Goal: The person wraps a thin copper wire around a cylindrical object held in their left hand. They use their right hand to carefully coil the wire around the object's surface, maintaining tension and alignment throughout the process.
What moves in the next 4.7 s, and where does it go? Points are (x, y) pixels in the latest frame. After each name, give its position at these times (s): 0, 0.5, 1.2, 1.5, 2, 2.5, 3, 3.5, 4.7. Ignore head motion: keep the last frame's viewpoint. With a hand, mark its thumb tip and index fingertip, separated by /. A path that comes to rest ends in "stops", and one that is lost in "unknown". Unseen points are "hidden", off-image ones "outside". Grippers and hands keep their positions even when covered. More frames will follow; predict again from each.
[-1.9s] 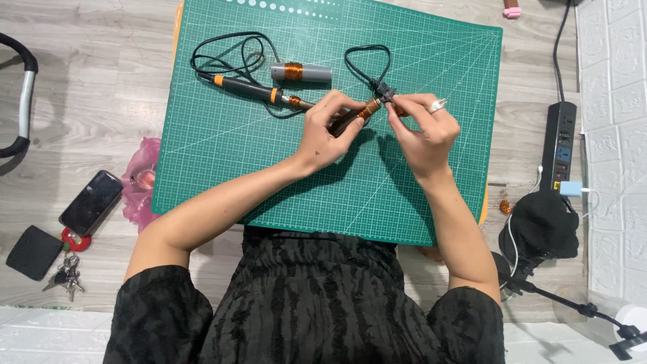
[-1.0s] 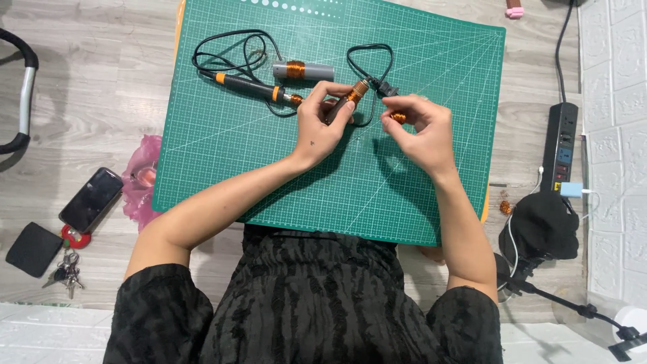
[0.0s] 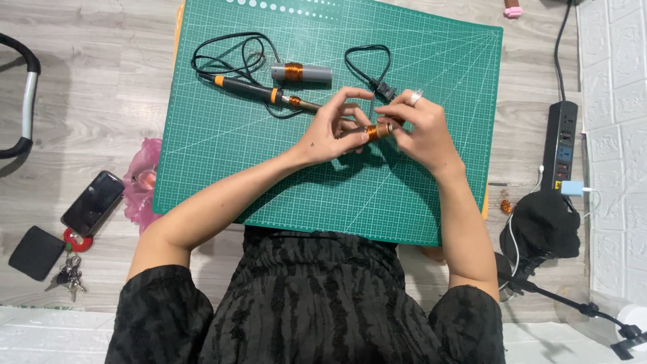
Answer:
dark brown cylindrical tool with copper-colored end: (360, 134) (363, 144) (343, 108) (351, 118) (354, 119) (348, 116) (359, 138) (366, 152) (351, 123)
small copper wire coil: hidden hidden hidden hidden (392, 123) (398, 110) (402, 110) hidden (390, 117)
left hand: (365, 136)/(371, 95) (372, 150)/(380, 135) (346, 104)/(349, 90) (354, 112)/(357, 99) (356, 114)/(360, 102) (348, 105)/(353, 97) (362, 132)/(371, 114) (369, 153)/(381, 143) (361, 123)/(366, 113)
right hand: (385, 116)/(378, 112) (387, 113)/(386, 124) (381, 123)/(377, 124) (378, 134)/(373, 136) (381, 129)/(381, 117) (387, 111)/(387, 101) (390, 104)/(390, 99) (382, 115)/(381, 117) (381, 120)/(386, 107)

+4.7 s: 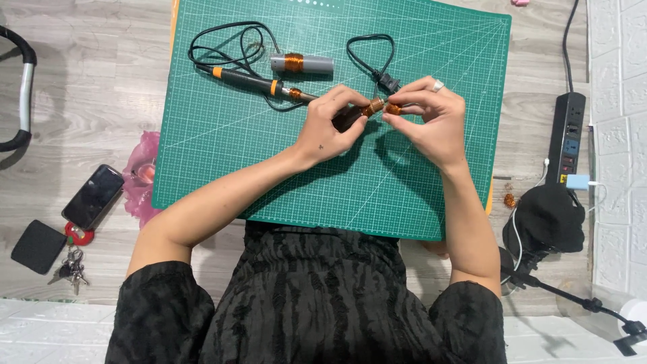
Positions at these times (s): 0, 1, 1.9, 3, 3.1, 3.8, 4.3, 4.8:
dark brown cylindrical tool with copper-colored end: (354, 115) (355, 121) (357, 123) (337, 94) stops
left hand: (364, 115)/(370, 104) (365, 121)/(373, 111) (364, 126)/(379, 100) (347, 79)/(358, 66) stops
right hand: (385, 112)/(391, 98) (394, 94)/(393, 94) (387, 104)/(406, 96) (394, 110)/(403, 99) (392, 112)/(402, 98) (382, 110)/(385, 104) (375, 119)/(378, 109) (390, 110)/(388, 102)

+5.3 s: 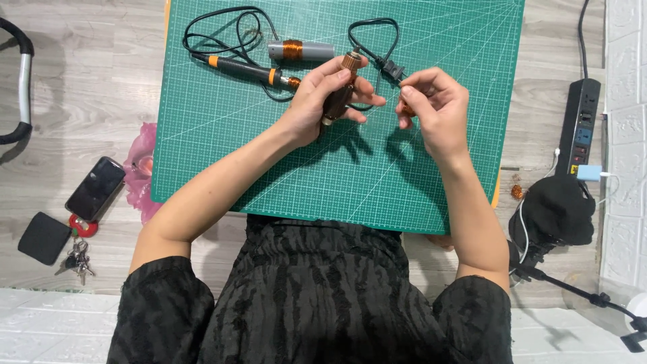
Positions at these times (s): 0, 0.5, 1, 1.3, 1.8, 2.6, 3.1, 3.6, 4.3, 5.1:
left hand: (347, 71)/(366, 60) (339, 63)/(359, 51) (341, 68)/(360, 52) (348, 76)/(362, 57) (341, 66)/(357, 48) (336, 59)/(358, 55) (336, 56)/(355, 50) (344, 64)/(363, 52) (335, 57)/(359, 47) (345, 70)/(365, 54)
right hand: (405, 88)/(405, 85) (401, 95)/(406, 91) (391, 107)/(389, 87) (394, 106)/(375, 104) (390, 102)/(390, 92) (384, 104)/(381, 95) (389, 99)/(385, 96) (390, 96)/(387, 96) (390, 112)/(382, 107) (383, 108)/(376, 91)

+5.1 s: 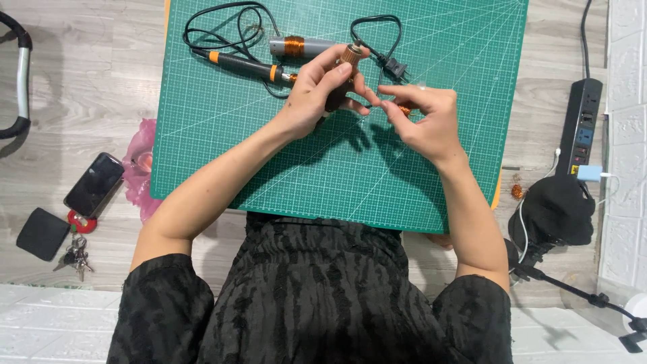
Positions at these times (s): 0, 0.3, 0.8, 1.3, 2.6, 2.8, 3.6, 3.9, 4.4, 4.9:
small copper wire coil: (403, 110) (406, 113) (411, 105) (419, 100) (405, 108) (398, 114) hidden hidden (415, 106) (412, 107)
left hand: (348, 67)/(369, 50) (350, 71)/(368, 49) (343, 64)/(362, 45) (344, 62)/(361, 42) (339, 54)/(362, 45) (343, 58)/(365, 46) (338, 52)/(361, 43) (341, 57)/(363, 46) (331, 47)/(354, 39) (335, 53)/(355, 36)
right hand: (386, 106)/(380, 89) (383, 112)/(373, 106) (387, 102)/(384, 89) (399, 99)/(390, 94) (387, 100)/(384, 96) (383, 100)/(381, 95) (391, 95)/(391, 97) (400, 89)/(398, 90) (394, 100)/(387, 96) (388, 100)/(393, 97)

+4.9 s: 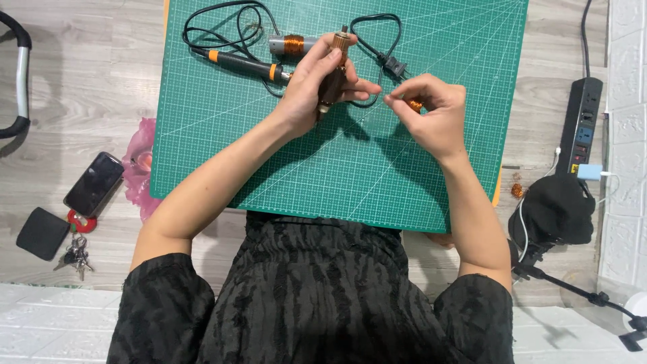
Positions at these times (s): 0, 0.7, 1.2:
dark brown cylindrical tool with copper-colored end: (333, 77) (344, 89) (337, 77)
small copper wire coil: (413, 105) (416, 98) (426, 93)
left hand: (336, 51)/(356, 34) (351, 70)/(371, 56) (342, 55)/(361, 40)
right hand: (389, 98)/(394, 96) (389, 88)/(393, 72) (401, 83)/(404, 80)

